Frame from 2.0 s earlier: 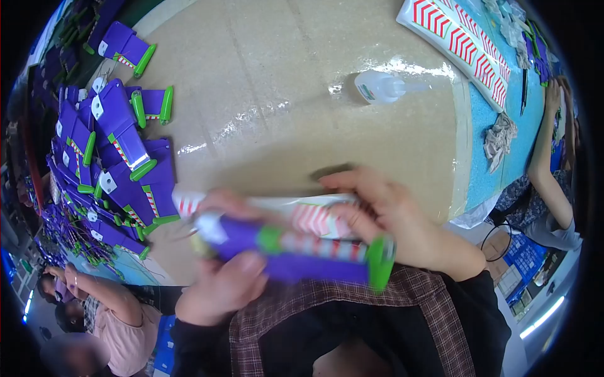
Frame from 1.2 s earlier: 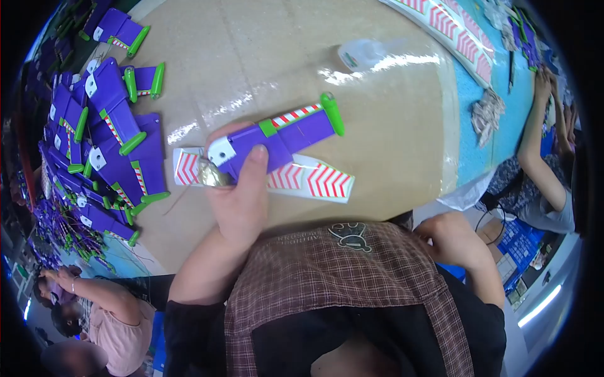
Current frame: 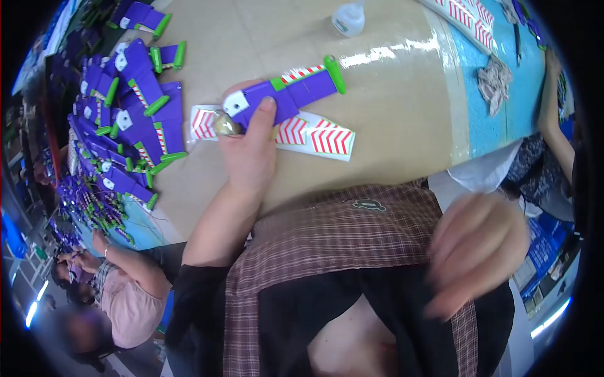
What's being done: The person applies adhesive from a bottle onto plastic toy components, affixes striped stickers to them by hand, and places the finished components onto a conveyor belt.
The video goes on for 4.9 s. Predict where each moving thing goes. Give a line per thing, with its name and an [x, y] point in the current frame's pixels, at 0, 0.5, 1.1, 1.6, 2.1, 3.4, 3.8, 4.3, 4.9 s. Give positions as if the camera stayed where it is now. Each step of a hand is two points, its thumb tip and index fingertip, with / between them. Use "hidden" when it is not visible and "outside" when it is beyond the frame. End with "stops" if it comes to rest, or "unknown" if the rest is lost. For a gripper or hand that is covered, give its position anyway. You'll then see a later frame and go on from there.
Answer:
purple toy wing with green tip: [283, 92] [276, 97] [287, 102] [335, 159] [330, 158] outside hidden hidden hidden
purple toy wing with green tip: [143, 18] [143, 18] [143, 18] [143, 18] [143, 18] [143, 18] [143, 24] [293, 122] [272, 93]
clear glue bottle: [348, 19] [348, 19] [348, 19] [348, 19] [348, 19] [348, 19] [348, 19] [348, 19] [395, 60]
white sticker backing strip: [277, 130] [277, 130] [285, 144] [267, 140] stops
red and white striped sticker: [331, 140] [331, 140] [320, 136] [345, 130] [338, 145] outside hidden hidden hidden
left hand: [266, 99]/[255, 84] [259, 103]/[248, 86] [269, 108]/[257, 93] [336, 172]/[334, 135] [336, 170]/[333, 138] outside [145, 8]/[121, 22] [283, 125]/[264, 101] [242, 94]/[242, 86]
right hand: [466, 303]/[448, 292] [419, 234]/[415, 230] [346, 141]/[331, 121] [357, 121]/[357, 112] [344, 133]/[343, 122] [310, 95]/[313, 91] [309, 107]/[312, 103] [307, 146]/[303, 97] [381, 80]/[385, 41]

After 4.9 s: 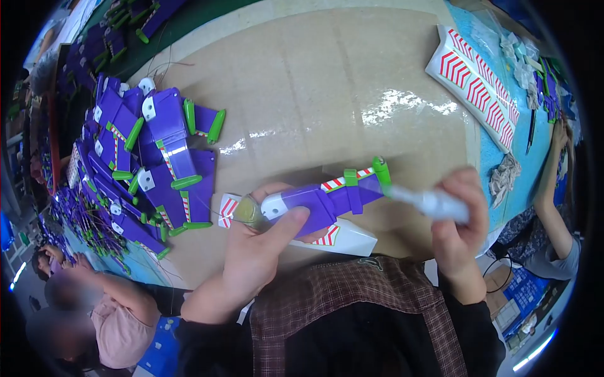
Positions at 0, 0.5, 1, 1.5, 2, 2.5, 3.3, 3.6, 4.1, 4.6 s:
purple toy wing with green tip: [321, 200] [339, 210] [341, 208] [332, 206] [343, 226] [286, 195] [362, 271] [357, 269] [332, 226] [313, 140]
clear glue bottle: [442, 205] [449, 260] [451, 262] [426, 142] stops
white sticker backing strip: [307, 236] [307, 236] [307, 236] [307, 236] [307, 236] [308, 236] [330, 245] stops
red and white striped sticker: [326, 236] [326, 236] [326, 236] [326, 236] [324, 236] [323, 236] [372, 251] [366, 247] [362, 227] [291, 114]
left hand: [298, 207]/[292, 188] [317, 218]/[311, 195] [313, 231]/[323, 229] [318, 198]/[317, 189] [337, 220]/[334, 204] [266, 200]/[254, 182] [366, 280]/[369, 246] [366, 276]/[366, 243] [332, 228]/[335, 198] [314, 114]/[325, 130]
right hand: [427, 226]/[439, 184] [419, 293]/[447, 248] [423, 301]/[450, 252] [420, 170]/[453, 141] [358, 252]/[362, 208] [338, 248]/[337, 225] [382, 246]/[385, 242] [377, 251]/[378, 234] [358, 264]/[368, 248] [357, 208]/[353, 192]

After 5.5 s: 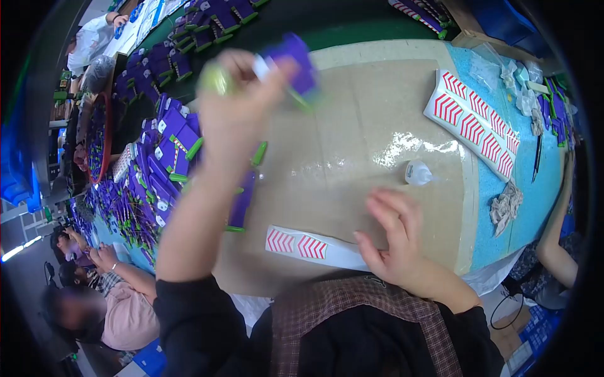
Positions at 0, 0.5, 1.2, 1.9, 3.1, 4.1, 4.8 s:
purple toy wing with green tip: [291, 68] [354, 232] [354, 226] [352, 220] [351, 222] [348, 231] [303, 232]
clear glue bottle: [417, 172] [417, 172] [444, 239] [438, 276] [427, 273] [380, 141] [380, 141]
left hand: [288, 71]/[272, 76] [336, 229]/[332, 212] [329, 222]/[333, 202] [333, 232]/[330, 212] [331, 228]/[330, 213] [328, 219]/[334, 218] [292, 236]/[285, 211]
right hand: [369, 221]/[373, 201] [385, 259]/[394, 251] [434, 255]/[444, 226] [416, 311]/[440, 269] [405, 305]/[431, 268] [418, 206]/[450, 175] [347, 261]/[358, 207]

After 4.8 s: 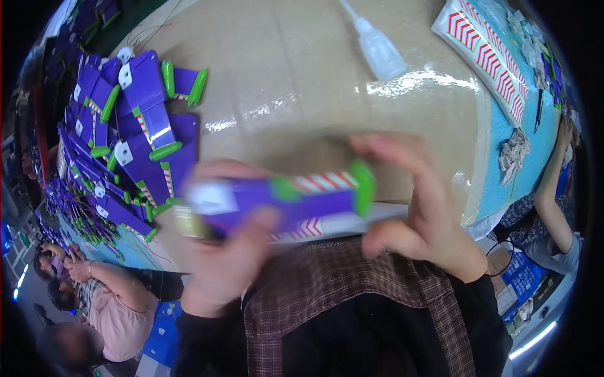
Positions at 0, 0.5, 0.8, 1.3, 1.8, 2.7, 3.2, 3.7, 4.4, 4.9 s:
purple toy wing with green tip: [281, 200] [308, 166] [307, 160] [354, 219] [350, 220] [373, 243] [342, 193] [394, 37] hidden hidden
purple toy wing with green tip: [147, 102] [147, 102] [147, 102] [147, 102] [147, 102] [147, 102] [147, 102] [147, 102] [149, 84] [321, 182]
white sticker backing strip: [326, 226] [325, 202] [363, 208] stops
red and white striped sticker: [305, 228] [334, 194] [346, 189] [371, 179] [366, 170] [384, 221] [382, 190] outside hidden hidden
left hand: [264, 210]/[246, 169] [281, 170]/[274, 143] [285, 165]/[275, 140] [357, 226]/[356, 192] [342, 223]/[342, 188] [382, 260]/[380, 214] [332, 191]/[336, 153] outside/[392, 18] [169, 65]/[118, 56] [268, 203]/[259, 157]
right hand: [357, 237]/[372, 150] [361, 199]/[350, 176] [367, 207]/[352, 199] [373, 239]/[396, 189] [369, 255]/[388, 185] [400, 217]/[397, 202] [374, 262]/[388, 232] [422, 144]/[412, 141] [385, 184]/[379, 186] [341, 188]/[344, 137]

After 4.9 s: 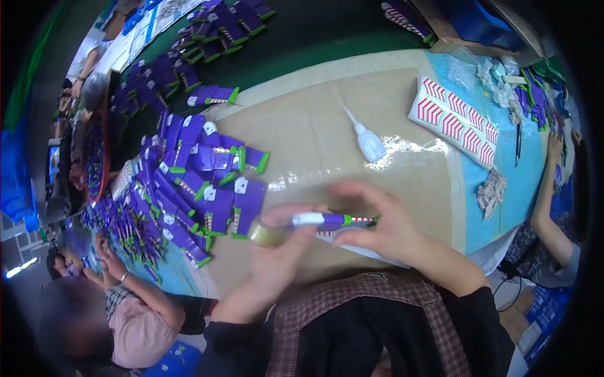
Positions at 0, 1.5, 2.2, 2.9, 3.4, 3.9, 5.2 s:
purple toy wing with green tip: [332, 221] [349, 210] [350, 209] [288, 193] [315, 201] [332, 206] [340, 219]
clear glue bottle: [370, 145] [448, 237] [411, 155] stops
white sticker backing strip: [357, 247] [357, 247] [357, 247] [357, 247] [393, 242] [380, 226] [380, 226]
red and white striped sticker: [324, 233] [324, 233] [324, 233] [324, 233] [332, 232] [342, 230] [363, 217]
left hand: [307, 222]/[304, 203] [337, 211]/[331, 188] [337, 197]/[338, 198] [281, 198]/[271, 185] [301, 195]/[293, 182] [322, 199]/[322, 191] [341, 214]/[341, 196]
right hand: [340, 219]/[341, 196] [433, 267]/[446, 223] [414, 175]/[429, 145] [344, 231]/[350, 199] [338, 274]/[332, 266] [365, 244]/[355, 245] [365, 238]/[376, 228]

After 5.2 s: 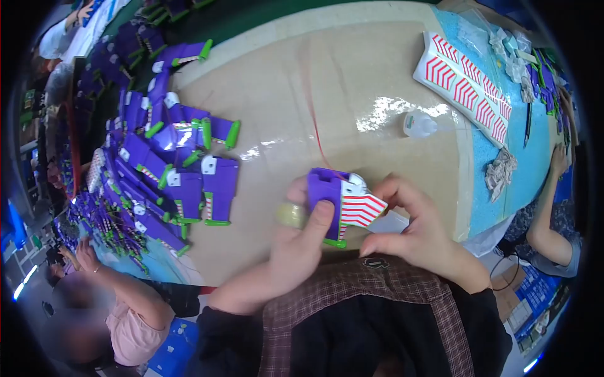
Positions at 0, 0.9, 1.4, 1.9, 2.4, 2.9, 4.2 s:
purple toy wing with green tip: [183, 54] [183, 54] [371, 209] [343, 197] [350, 174] [354, 184] [374, 214]
clear glue bottle: [419, 124] [419, 124] [419, 124] [419, 124] [467, 214] [458, 232] [407, 126]
left hand: [332, 203]/[331, 176] [175, 65]/[171, 44] [341, 210]/[355, 193] [318, 203]/[318, 184] [328, 187]/[323, 170] [337, 196]/[327, 174] [366, 211]/[363, 201]
right hand: [363, 231]/[377, 218] [357, 203]/[352, 200] [382, 195]/[397, 173] [423, 164]/[441, 137] [443, 251]/[466, 197] [431, 270]/[456, 220] [382, 242]/[389, 201]

